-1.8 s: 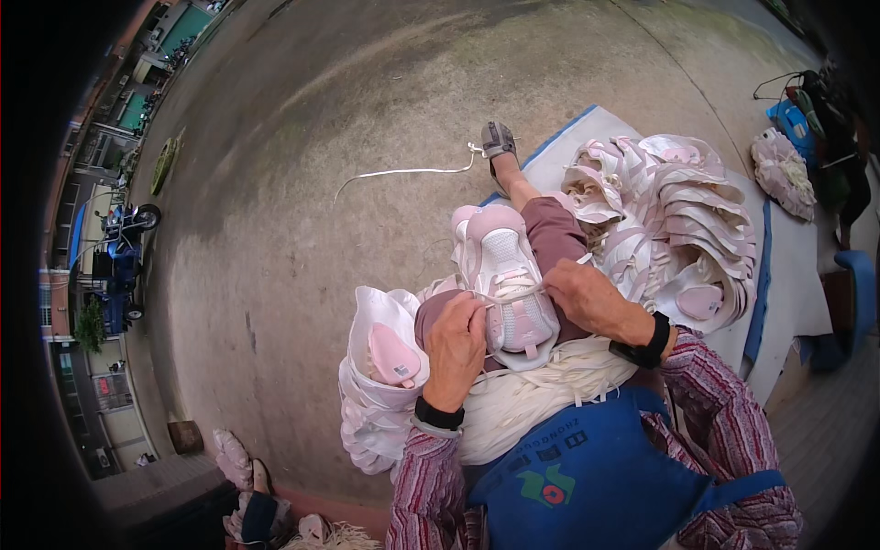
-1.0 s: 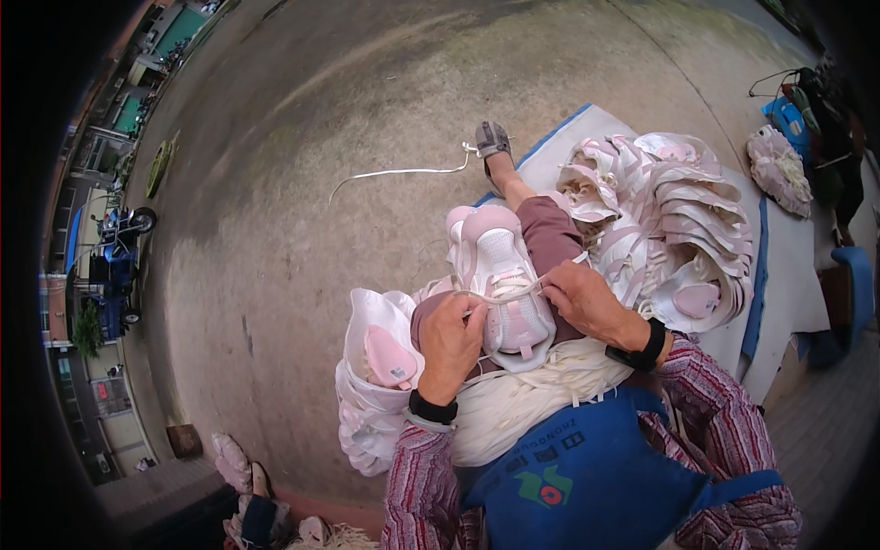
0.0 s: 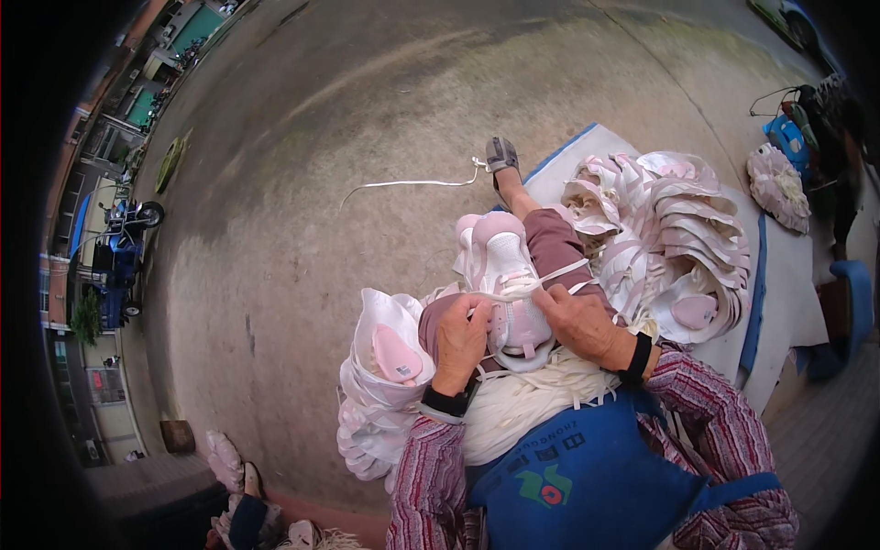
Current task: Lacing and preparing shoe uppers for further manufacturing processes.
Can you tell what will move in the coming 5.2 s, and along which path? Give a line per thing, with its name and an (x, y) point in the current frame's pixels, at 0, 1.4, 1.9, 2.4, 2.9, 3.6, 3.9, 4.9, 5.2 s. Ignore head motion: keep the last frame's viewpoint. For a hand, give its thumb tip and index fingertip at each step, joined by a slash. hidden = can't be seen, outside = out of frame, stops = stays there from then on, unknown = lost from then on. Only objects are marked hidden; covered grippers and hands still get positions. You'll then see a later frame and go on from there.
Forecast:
left hand: (488, 304)/(486, 304) (483, 302)/(480, 302) (490, 302)/(484, 301) (478, 318)/(473, 308) (516, 321)/(539, 338) (544, 400)/(543, 404) (501, 313)/(497, 302) (514, 358)/(526, 363) (501, 356)/(509, 351)
right hand: (555, 312)/(541, 294) (507, 315)/(512, 305) (503, 314)/(502, 301) (507, 315)/(511, 310) (561, 386)/(564, 384) (559, 381)/(568, 373) (530, 382)/(540, 378) (550, 365)/(552, 362) (565, 326)/(573, 320)

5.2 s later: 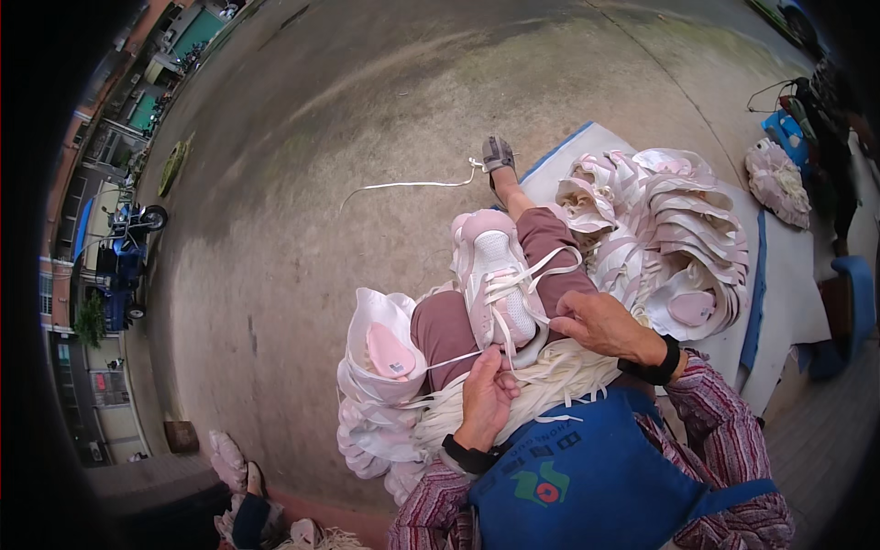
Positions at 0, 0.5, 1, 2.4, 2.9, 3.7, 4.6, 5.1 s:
left hand: (493, 352)/(502, 348) (497, 343)/(505, 344) (503, 337)/(509, 345) (513, 345)/(527, 353) (518, 356)/(541, 366) (456, 378)/(469, 388) (426, 386)/(440, 394) (355, 397)/(371, 403)
right hand: (556, 322)/(565, 316) (547, 325)/(558, 320) (544, 315)/(558, 318) (521, 295)/(527, 292) (543, 312)/(557, 301) (533, 320)/(549, 312) (536, 315)/(550, 315) (566, 322)/(571, 313)

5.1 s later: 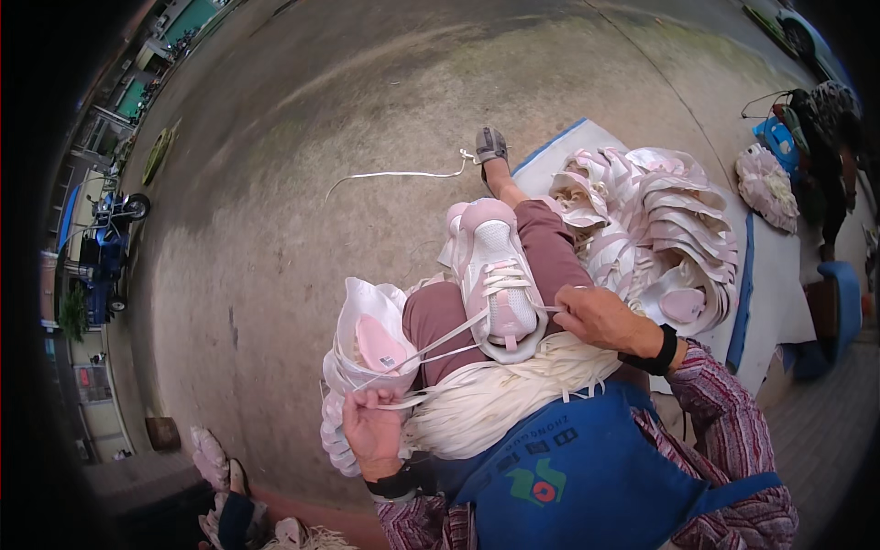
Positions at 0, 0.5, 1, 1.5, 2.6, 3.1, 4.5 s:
left hand: (344, 396)/(361, 403) (256, 432)/(264, 425) (289, 401)/(290, 394) (475, 362)/(476, 357) (492, 342)/(500, 336) (505, 323)/(507, 332) (518, 320)/(519, 330)
right hand: (561, 316)/(566, 307) (611, 255)/(596, 251) (614, 241)/(606, 237) (518, 300)/(520, 294) (510, 296)/(511, 298) (513, 297)/(504, 287) (511, 298)/(512, 293)

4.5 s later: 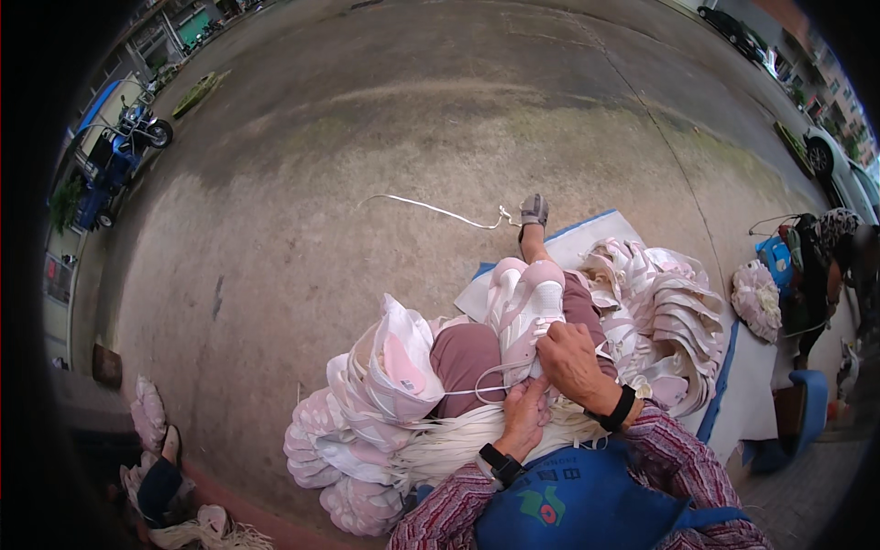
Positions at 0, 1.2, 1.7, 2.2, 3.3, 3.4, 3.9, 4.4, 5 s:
cream flat shoelace: (536, 337) (544, 336) (543, 337) (560, 333) (545, 339) (547, 340) (542, 340) stops
left hand: (543, 373)/(541, 382) (478, 402)/(484, 411) (508, 430)/(502, 438) (282, 388)/(299, 404) (441, 358)/(436, 341) (481, 360)/(480, 337) (524, 390)/(522, 379) (517, 403)/(511, 402) (488, 365)/(485, 368)
right hand: (543, 352)/(545, 348) (568, 369)/(568, 364) (512, 382)/(511, 376) (636, 290)/(616, 299) (602, 332)/(585, 339) (571, 355)/(556, 361) (547, 379)/(536, 382) (535, 397)/(529, 398) (561, 386)/(555, 392)

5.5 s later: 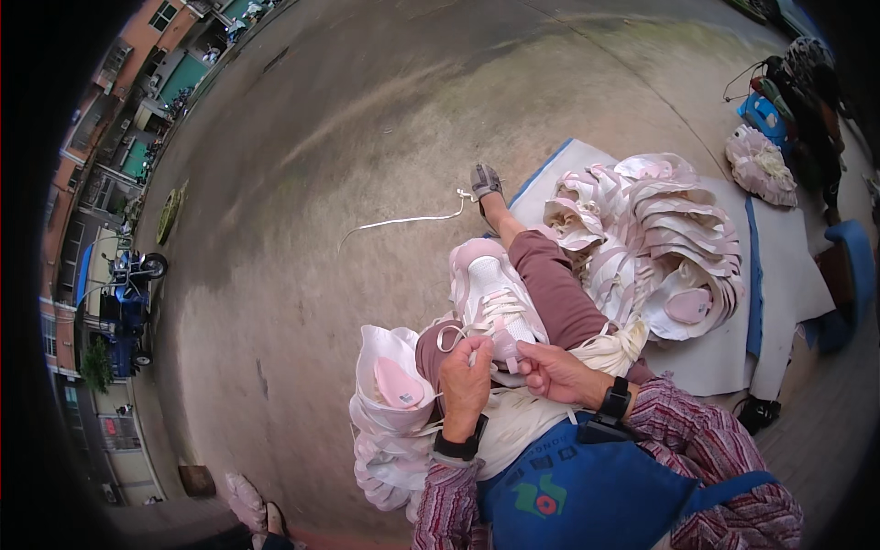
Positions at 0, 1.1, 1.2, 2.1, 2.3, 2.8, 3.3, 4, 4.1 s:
left hand: (487, 342)/(487, 341) (498, 344)/(494, 344) (500, 344)/(497, 343) (501, 340)/(500, 332) (500, 339)/(497, 331) (484, 374)/(483, 373) (511, 370)/(524, 370) (519, 364)/(525, 368) (521, 363)/(526, 367)
right hand: (520, 345)/(523, 356) (531, 353)/(535, 365) (531, 353)/(535, 364) (530, 350)/(534, 362) (531, 349)/(533, 360) (531, 351)/(535, 361) (539, 351)/(540, 365) (523, 323)/(521, 315) (523, 323)/(521, 315)

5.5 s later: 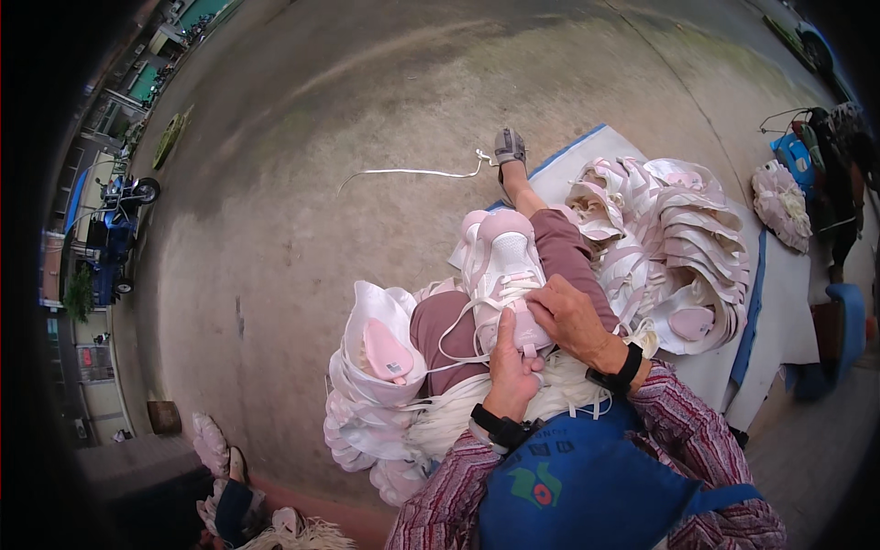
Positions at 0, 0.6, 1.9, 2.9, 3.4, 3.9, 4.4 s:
left hand: (503, 310)/(522, 315) (514, 325)/(527, 328) (489, 333)/(486, 325) (503, 322)/(497, 318) (495, 327)/(490, 328) (385, 339)/(383, 343) (459, 365)/(459, 350)
right hand: (532, 308)/(532, 300) (560, 296)/(556, 292) (557, 307)/(555, 301) (556, 319)/(554, 312) (569, 330)/(566, 322) (588, 319)/(591, 311) (567, 449)/(553, 421)

